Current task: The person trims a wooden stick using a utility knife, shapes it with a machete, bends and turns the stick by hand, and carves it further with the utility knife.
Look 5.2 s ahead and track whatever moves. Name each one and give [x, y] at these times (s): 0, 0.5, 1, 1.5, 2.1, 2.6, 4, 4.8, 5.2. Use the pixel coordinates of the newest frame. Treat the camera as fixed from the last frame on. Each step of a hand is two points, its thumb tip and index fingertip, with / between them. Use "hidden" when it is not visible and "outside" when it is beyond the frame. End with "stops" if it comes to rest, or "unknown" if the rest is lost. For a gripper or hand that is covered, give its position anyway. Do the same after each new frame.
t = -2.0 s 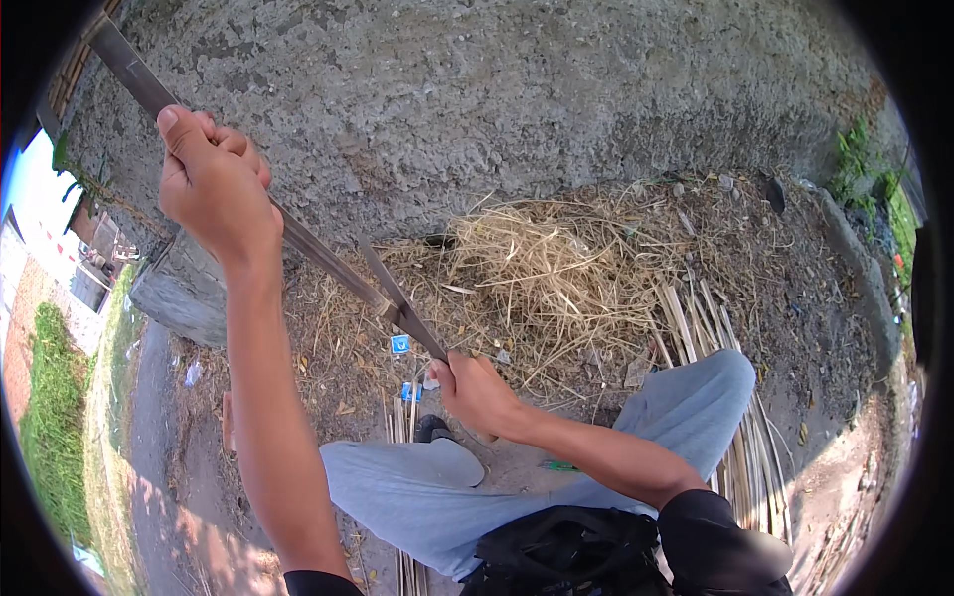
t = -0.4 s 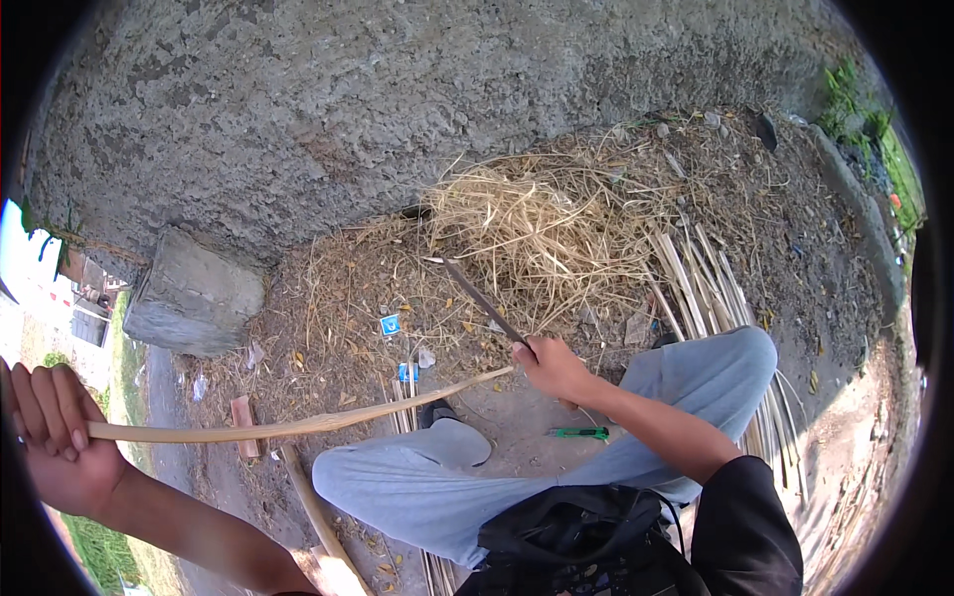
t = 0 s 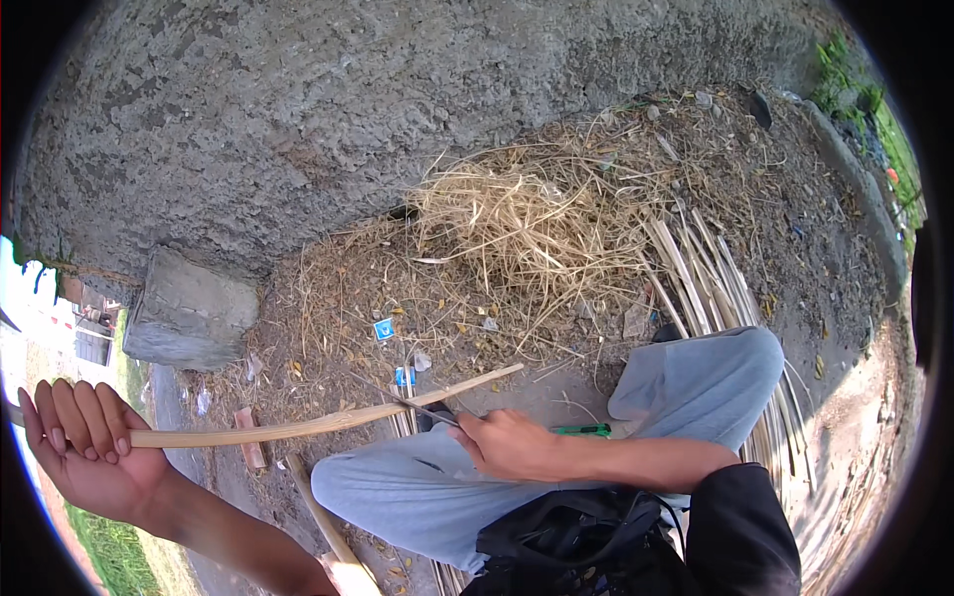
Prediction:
long flat bamboo strip: [268, 434] [283, 448] [292, 449] [284, 462] [286, 454] hidden [280, 423] [275, 421] [270, 408]
machete with wooden handle: [435, 416] [432, 402] [436, 414] [479, 389] [447, 407] [483, 391] [481, 389] [486, 387] [517, 386]
right hand: [461, 432]/[476, 432] [468, 425]/[480, 422] [470, 432]/[482, 429] [497, 412]/[507, 415] [473, 421]/[483, 421] [491, 413]/[499, 411] [498, 405]/[509, 405] [505, 403]/[513, 397] [533, 412]/[528, 389]

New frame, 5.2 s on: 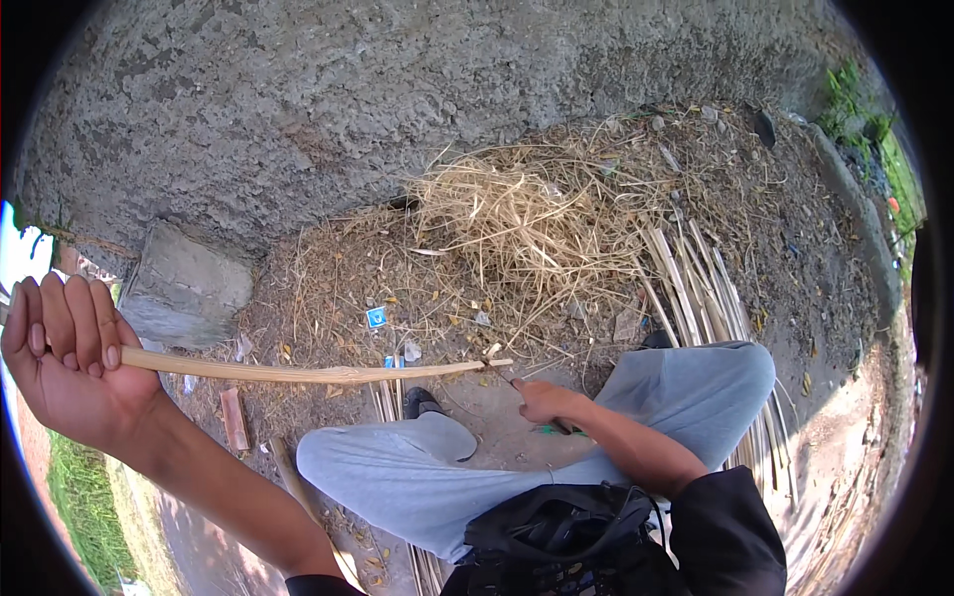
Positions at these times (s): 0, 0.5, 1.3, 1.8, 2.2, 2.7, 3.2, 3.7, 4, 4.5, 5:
long flat bamboo strip: [265, 374] [232, 328] [267, 283] [258, 292] [255, 301] [264, 336] [283, 358] [294, 366] [290, 377] [275, 382] [279, 380]
machete with wooden handle: [507, 380] [528, 381] [483, 378] [498, 368] [481, 376] [476, 378] [490, 382] [533, 383] [495, 386] [536, 391] [513, 394]
left hand: [41, 299]/[48, 346] [40, 194]/[53, 262] [82, 117]/[82, 181] [69, 127]/[73, 200] [68, 136]/[72, 206] [48, 196]/[59, 266] [25, 237]/[43, 304] [26, 291]/[49, 334] [33, 316]/[46, 359] [41, 320]/[54, 370] [35, 312]/[49, 355]
right hand: [521, 407]/[517, 384] [540, 403]/[543, 398] [503, 402]/[522, 405] [506, 397]/[518, 396] [502, 396]/[514, 398] [491, 403]/[506, 406] [498, 408]/[511, 407] [533, 415]/[545, 417] [511, 416]/[523, 416] [538, 423]/[549, 423] [527, 421]/[541, 425]

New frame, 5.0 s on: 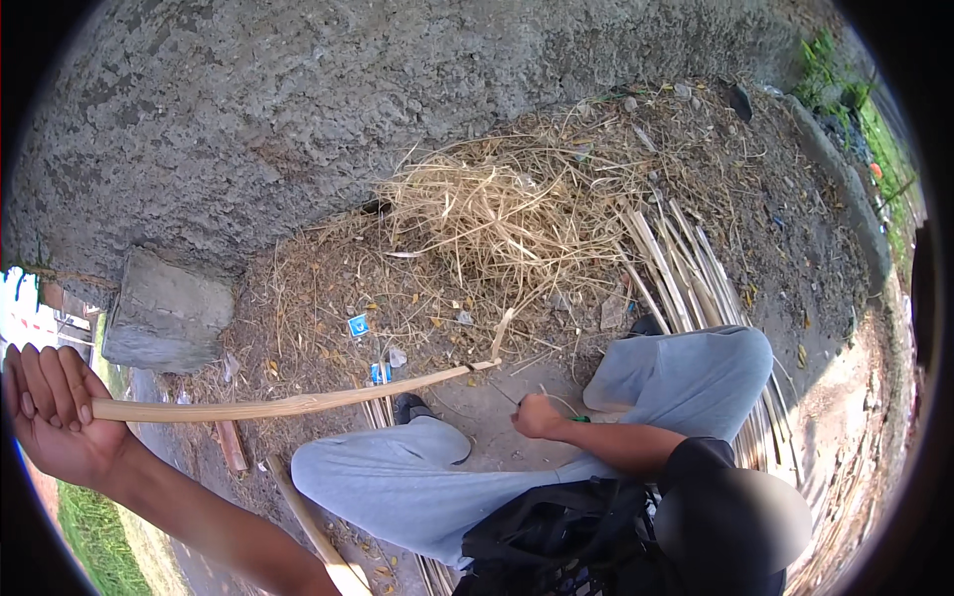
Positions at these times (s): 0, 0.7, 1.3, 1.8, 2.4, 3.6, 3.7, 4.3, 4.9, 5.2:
long flat bamboo strip: [253, 410] [252, 400] [220, 401] [204, 410] [171, 486] [490, 280] [493, 279] [547, 260] [418, 92] [96, 313]
machete with wooden handle: [504, 392] [504, 392] [533, 383] [517, 388] [530, 372] [682, 162] [692, 174] [694, 209] [500, 15] [224, 232]
right hand: [521, 418]/[536, 420] [525, 419]/[536, 422] [540, 411]/[554, 410] [539, 422]/[547, 427] [538, 409]/[543, 412] [671, 173]/[650, 174] [682, 178]/[657, 167] [670, 186]/[649, 180] [409, 127]/[405, 141] [265, 373]/[289, 362]

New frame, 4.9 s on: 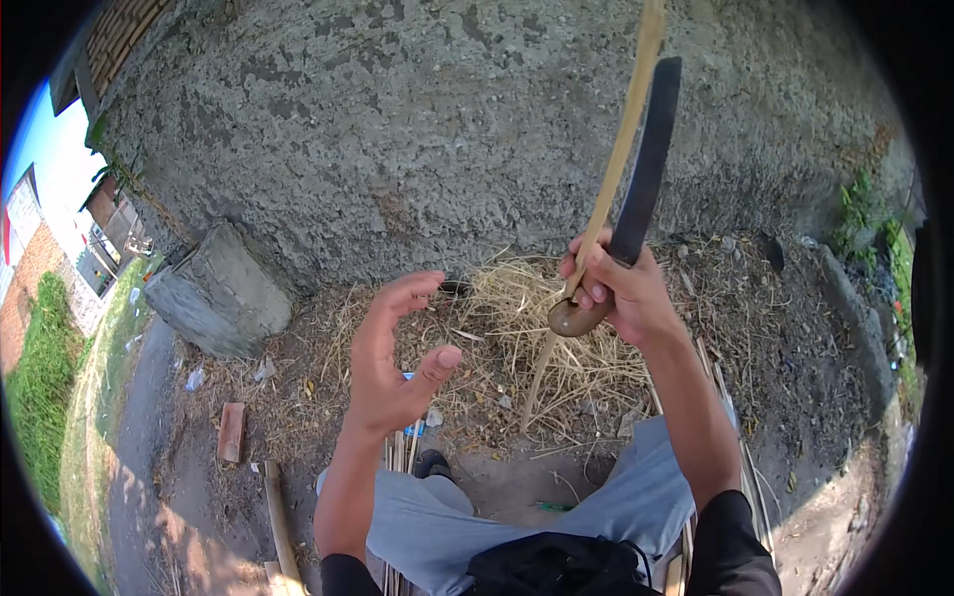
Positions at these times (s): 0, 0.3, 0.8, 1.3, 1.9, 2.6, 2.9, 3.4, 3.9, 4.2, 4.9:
long flat bamboo strip: [593, 231] [405, 245] [377, 269] [469, 269] [457, 286] [469, 307] [478, 308] [457, 301] [477, 311] [463, 310] [454, 296]
machete with wooden handle: [638, 209] [472, 253] [535, 326] [529, 382] [512, 400] [506, 398] [513, 401] [573, 323] [517, 411] [561, 339] [529, 429]
left hand: [460, 355]/[430, 281] [395, 79]/[395, 80] [358, 102]/[343, 168] [459, 136]/[441, 215] [400, 141]/[407, 213] [416, 175]/[399, 235] [429, 176]/[417, 232] [408, 175]/[403, 225] [427, 182]/[416, 241] [411, 184]/[401, 244] [415, 179]/[407, 229]
right hand: [587, 246]/[576, 251] [462, 342]/[466, 346] [561, 364]/[545, 387] [544, 416]/[536, 432] [533, 431]/[534, 459] [517, 431]/[518, 449] [520, 427]/[519, 444] [573, 379]/[560, 398] [520, 437]/[524, 456] [554, 397]/[537, 415] [552, 450]/[539, 479]

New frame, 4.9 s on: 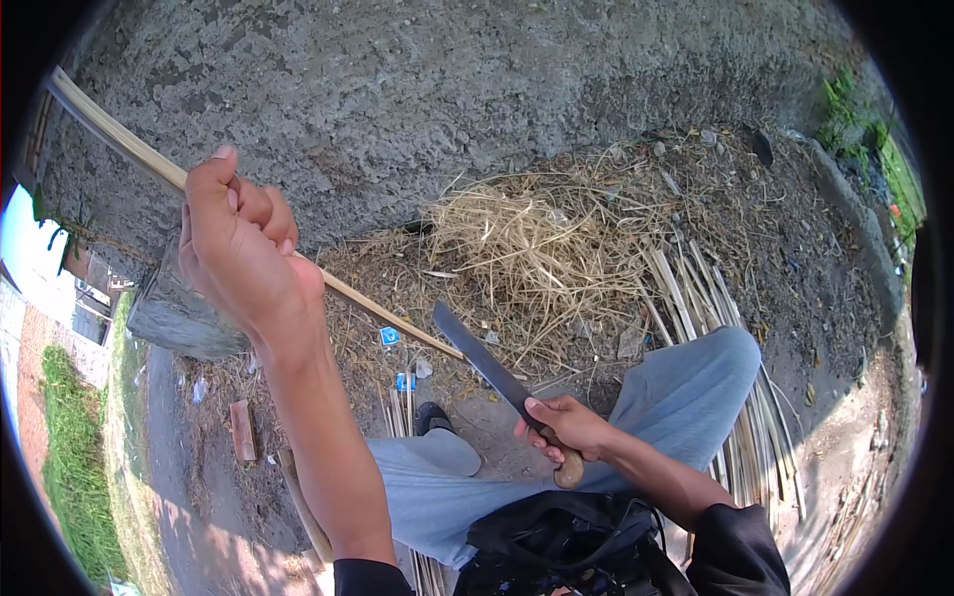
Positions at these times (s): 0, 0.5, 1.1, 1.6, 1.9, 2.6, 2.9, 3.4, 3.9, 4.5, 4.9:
long flat bamboo strip: [310, 268] [331, 244] [320, 254] [326, 265] [334, 260] [329, 272] [317, 275] [299, 293] [319, 310] [319, 339] [314, 369]
machete with wooden handle: [499, 378] [524, 387] [509, 388] [510, 374] [494, 373] [435, 333] [481, 361] [487, 364] [464, 364] [474, 377] [476, 387]
left hand: [221, 150]/[228, 210] [250, 115]/[248, 164] [229, 129]/[233, 174] [232, 137]/[237, 177] [242, 128]/[244, 180] [236, 140]/[240, 206] [237, 140]/[241, 196] [194, 188]/[207, 251] [178, 195]/[190, 270] [155, 231]/[170, 294] [136, 283]/[159, 343]
right hand: [530, 400]/[522, 434] [557, 420]/[556, 441] [534, 426]/[543, 439] [540, 414]/[544, 428] [516, 407]/[529, 421] [462, 371]/[484, 387] [500, 392]/[514, 402] [505, 400]/[519, 409] [482, 405]/[492, 413] [492, 409]/[502, 418] [488, 412]/[499, 422]

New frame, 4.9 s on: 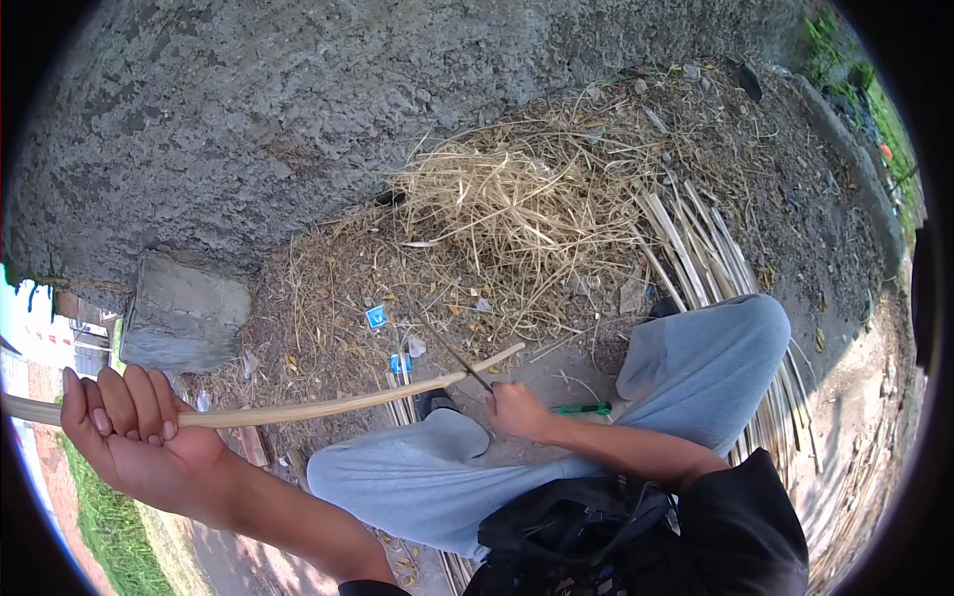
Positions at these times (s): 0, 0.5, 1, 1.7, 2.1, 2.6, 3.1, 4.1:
long flat bamboo strip: [268, 416] [275, 417] [273, 428] [271, 407] [268, 397] [252, 398] [252, 426] [252, 409]
machete with wooden handle: [470, 370] [507, 367] [515, 368] [450, 391] [469, 383] [498, 374] [484, 377] [540, 358]
left hand: [69, 374]/[106, 431] [85, 387]/[113, 421] [88, 410]/[119, 448] [103, 383]/[95, 372] [89, 370]/[100, 361] [84, 377]/[119, 388] [91, 419]/[128, 427] [101, 411]/[132, 408]
right hand: [486, 395]/[500, 403] [514, 393]/[523, 394] [523, 386]/[528, 385] [480, 409]/[487, 412] [492, 404]/[498, 404] [517, 398]/[522, 402] [501, 390]/[508, 391] [547, 382]/[561, 388]

